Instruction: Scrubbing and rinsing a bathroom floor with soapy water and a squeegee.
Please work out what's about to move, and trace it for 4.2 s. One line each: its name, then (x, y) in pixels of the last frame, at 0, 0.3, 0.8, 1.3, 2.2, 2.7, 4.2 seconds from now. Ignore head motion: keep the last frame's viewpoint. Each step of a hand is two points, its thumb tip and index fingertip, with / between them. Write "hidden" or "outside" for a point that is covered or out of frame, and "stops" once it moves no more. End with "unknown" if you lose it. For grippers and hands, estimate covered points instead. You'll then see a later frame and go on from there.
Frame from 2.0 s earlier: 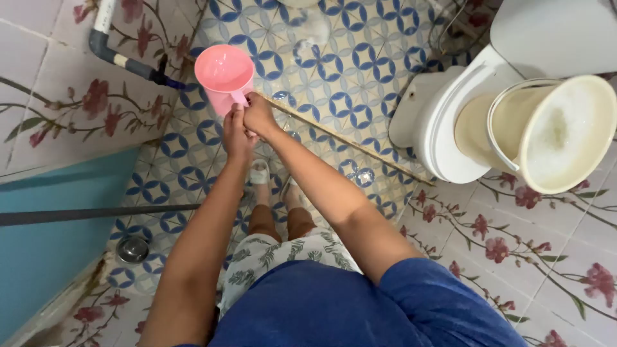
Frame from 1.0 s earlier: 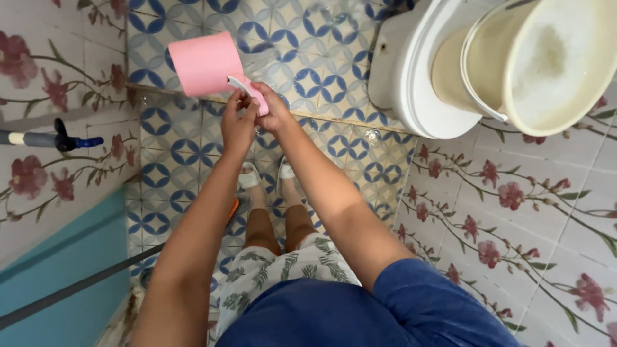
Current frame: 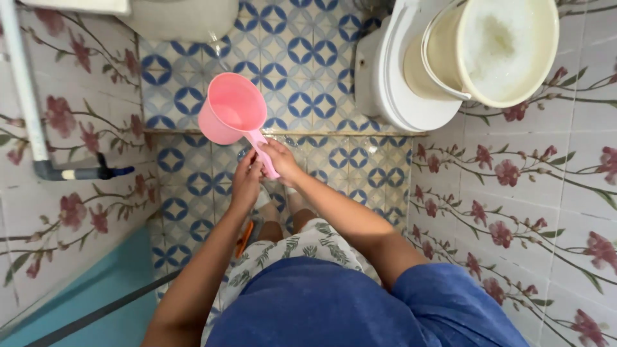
pink plastic water dipper: (234, 112) (240, 92) outside outside (334, 9) (302, 33) (316, 9)
left hand: (257, 158)/(257, 147) (248, 158)/(248, 147) (253, 79)/(249, 77) (234, 15)/outside (261, 17)/outside (273, 1)/outside outside
right hand: (261, 143)/(257, 144) (258, 139)/(259, 129) (277, 5)/outside outside (338, 48)/(339, 48) (306, 36)/(311, 45) (339, 29)/(330, 34)

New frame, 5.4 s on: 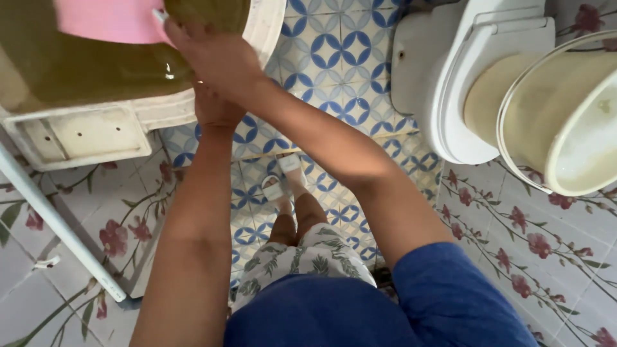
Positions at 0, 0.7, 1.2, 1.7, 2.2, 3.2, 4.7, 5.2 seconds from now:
pink plastic water dipper: (114, 19) (162, 15) (324, 77) (304, 118) (328, 104) (324, 22) (38, 3) (38, 3)
left hand: (246, 81)/(232, 56) (230, 82)/(220, 66) (240, 82)/(217, 45) (239, 90)/(218, 53) (236, 91)/(214, 51) (240, 84)/(212, 54) (238, 94)/(209, 66) (240, 95)/(209, 65)
right hand: (198, 55)/(170, 21) (212, 64)/(221, 30) (322, 131)/(328, 121) (321, 133)/(315, 137) (334, 129)/(332, 134) (357, 67)/(333, 71) unknown

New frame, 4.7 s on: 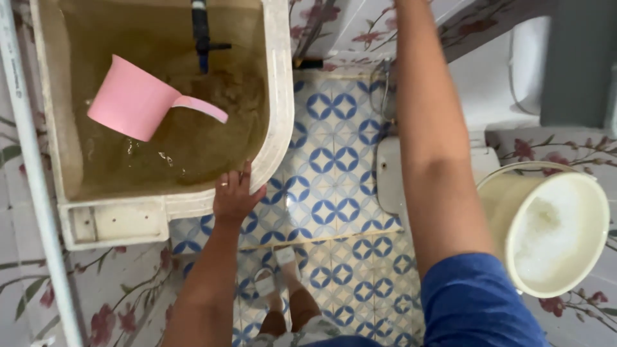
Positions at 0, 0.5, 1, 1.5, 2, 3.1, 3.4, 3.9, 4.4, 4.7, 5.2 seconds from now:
long-handled green floor brush: (310, 34) (343, 132) (327, 192) (314, 143) (316, 176) (313, 210) (343, 153) (340, 222) (329, 181) (312, 230) (229, 224)
left hand: (263, 185)/(247, 161) (265, 187)/(248, 162) (266, 188)/(254, 162) (263, 183)/(248, 160) (266, 176)/(254, 152) (261, 166)/(251, 146) (264, 169)/(250, 142) (272, 169)/(262, 142) (265, 202)/(262, 185) (247, 305)/(247, 290) (258, 327)/(256, 311)

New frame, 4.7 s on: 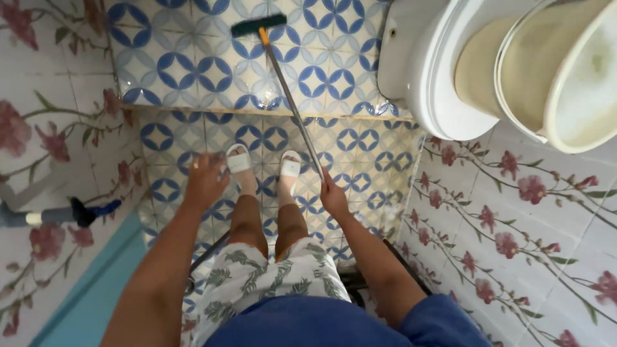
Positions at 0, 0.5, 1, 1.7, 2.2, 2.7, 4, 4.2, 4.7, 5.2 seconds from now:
long-handled green floor brush: (293, 106) (195, 96) (281, 85) (182, 136) (317, 131) (240, 132) (328, 110) (343, 144) (277, 23) outside
left hand: (226, 174)/(224, 158) (239, 191)/(236, 177) (237, 196)/(236, 182) (246, 194)/(243, 184) (272, 191)/(269, 180) (290, 181)/(287, 170) (297, 178)/(293, 165) (295, 176)/(291, 163) (290, 127)/(280, 119) (305, 51)/(292, 47)
right hand: (322, 181)/(324, 165) (272, 131)/(267, 124) (349, 128)/(346, 115) (262, 165)/(241, 151) (372, 180)/(368, 167) (304, 177)/(292, 161) (348, 171)/(347, 158) (354, 213)/(358, 199) (297, 112)/(299, 93) (314, 29)/(311, 19)

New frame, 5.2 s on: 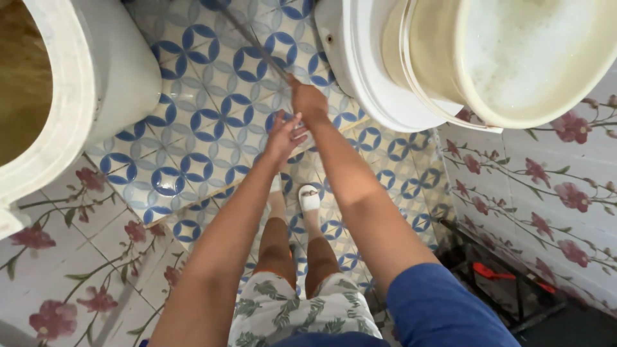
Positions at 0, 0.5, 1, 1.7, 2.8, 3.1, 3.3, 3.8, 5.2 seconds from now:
long-handled green floor brush: (253, 40) (313, 103) (278, 32) (286, 103) (326, 139) (334, 140) (345, 163) (317, 150) (237, 120)
left hand: (296, 113)/(283, 110) (317, 164)/(304, 151) (307, 100)/(289, 92) (315, 199)/(299, 178) (363, 219)/(341, 197) (361, 195)/(342, 181) (380, 243)/(363, 225) (367, 230)/(342, 209) (286, 194)/(266, 178)
right hand: (295, 85)/(288, 76) (346, 178)/(345, 164) (293, 79)/(294, 65) (298, 181)/(305, 165) (349, 197)/(340, 213) (347, 180)/(339, 185) (360, 227)/(360, 221) (344, 215)/(339, 207) (267, 186)/(265, 166)

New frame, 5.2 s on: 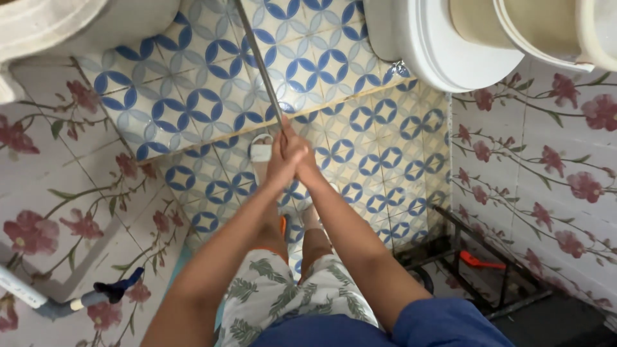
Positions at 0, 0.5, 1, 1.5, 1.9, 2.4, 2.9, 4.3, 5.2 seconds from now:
long-handled green floor brush: (258, 60) (246, 52) (308, 100) (238, 20) outside (228, 51) (221, 11) (212, 34) outside
left hand: (304, 149)/(281, 130) (277, 104)/(267, 96) (327, 180)/(324, 171) (275, 83)/(279, 74) (238, 70)/(243, 60) (255, 94)/(236, 88) (254, 56)/(232, 38) (245, 88)/(224, 70) outside
right hand: (282, 138)/(282, 117) (263, 91)/(265, 107) (334, 177)/(334, 148) (265, 84)/(276, 76) (238, 58)/(237, 22) (258, 118)/(258, 98) (249, 84)/(244, 80) (242, 115)/(239, 97) (212, 5)/outside

